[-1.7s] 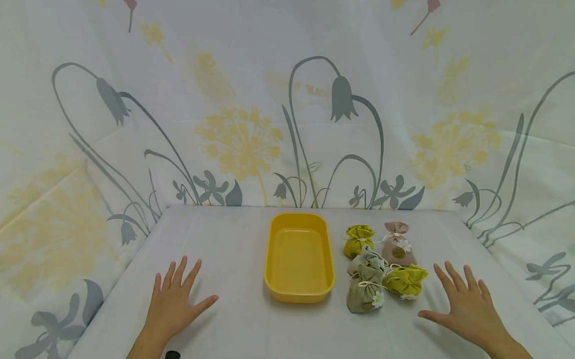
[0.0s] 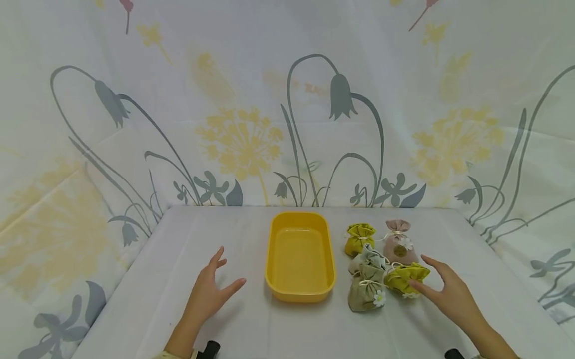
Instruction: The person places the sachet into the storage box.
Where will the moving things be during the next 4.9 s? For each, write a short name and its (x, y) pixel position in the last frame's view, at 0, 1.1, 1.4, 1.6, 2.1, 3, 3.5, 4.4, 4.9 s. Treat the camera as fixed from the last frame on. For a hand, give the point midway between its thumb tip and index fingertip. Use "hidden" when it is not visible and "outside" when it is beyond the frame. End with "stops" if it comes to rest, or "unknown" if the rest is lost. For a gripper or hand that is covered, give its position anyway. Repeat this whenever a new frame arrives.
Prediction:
yellow-green sachet: (405, 279) (405, 279) (405, 280) (405, 280) (407, 277) (406, 257) (389, 247) (352, 235) (332, 234)
left hand: (237, 261) (271, 261) stops
right hand: (416, 268) (409, 269) (407, 270) (408, 269) (414, 262) (414, 238) (396, 228) (356, 221) (336, 218)

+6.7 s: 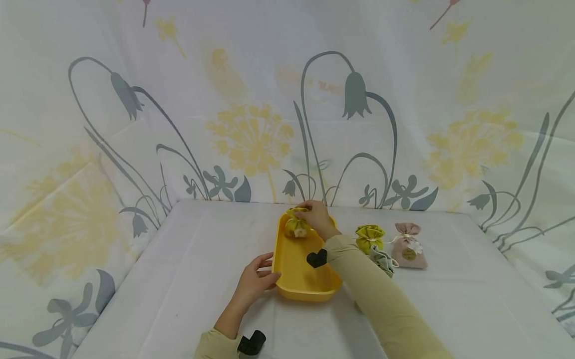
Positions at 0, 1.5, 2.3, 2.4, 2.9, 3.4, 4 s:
right hand: (298, 211) (315, 232) (353, 259) (362, 264) (387, 269) (386, 269) (378, 273)

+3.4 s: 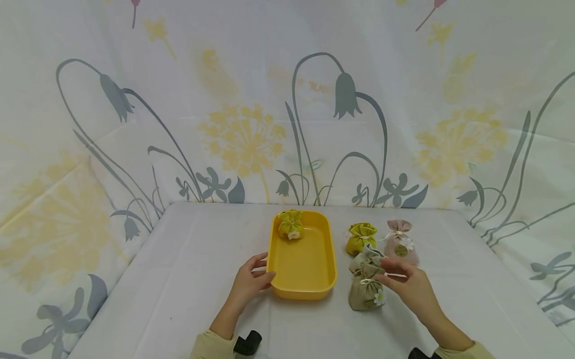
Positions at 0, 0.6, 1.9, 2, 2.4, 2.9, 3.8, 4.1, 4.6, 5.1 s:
olive-gray sachet: (366, 290) (366, 290) (348, 260) (343, 259) (325, 250) (305, 244) (287, 238) (287, 241) stops
right hand: (378, 266) (371, 269) (360, 244) (355, 241) (334, 233) (312, 225) (291, 220) (290, 224) (297, 226) (309, 235)

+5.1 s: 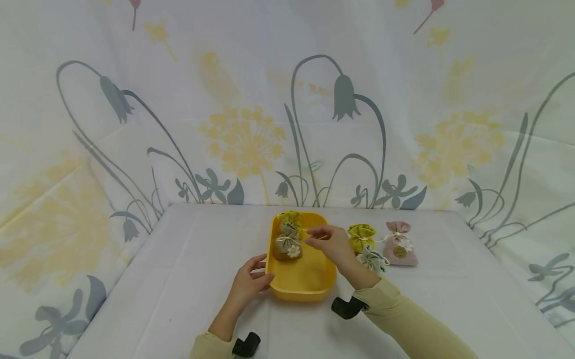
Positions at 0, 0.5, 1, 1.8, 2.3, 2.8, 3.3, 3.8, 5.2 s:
pink sachet: (400, 245) (400, 245) (400, 245) (400, 245) (400, 245) (400, 245) (400, 245) (399, 243) (405, 266)
right hand: (309, 236) (330, 242) (356, 247) (390, 249) (402, 243) (407, 228) (407, 222) (403, 223) (417, 251)

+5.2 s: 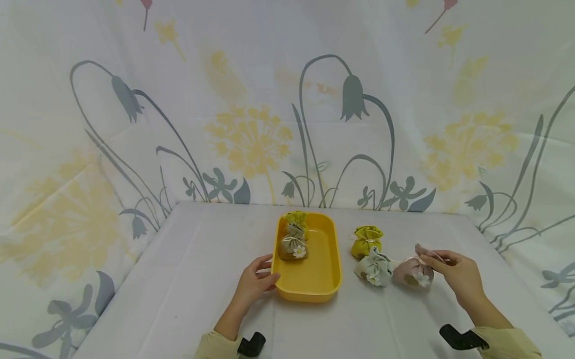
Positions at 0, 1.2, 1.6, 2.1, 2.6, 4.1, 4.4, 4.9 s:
pink sachet: (415, 270) (388, 280) (361, 270) (327, 264) (301, 260) (294, 261) stops
right hand: (425, 254) (399, 263) (370, 252) (334, 246) (306, 243) (309, 252) (322, 258) (344, 270)

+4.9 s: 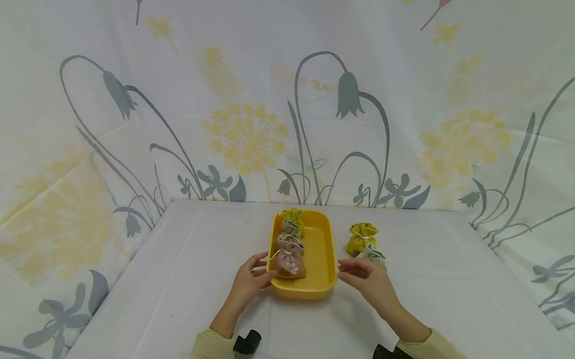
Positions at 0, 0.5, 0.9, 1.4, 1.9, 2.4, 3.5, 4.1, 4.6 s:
pale blue sachet: (375, 257) (375, 257) (375, 257) (375, 257) (367, 264) (364, 263) (351, 239) (325, 230) (314, 225)
right hand: (340, 267) (368, 275) (380, 268) (382, 257) (376, 255) (373, 252) (359, 226) (339, 216) (325, 210)

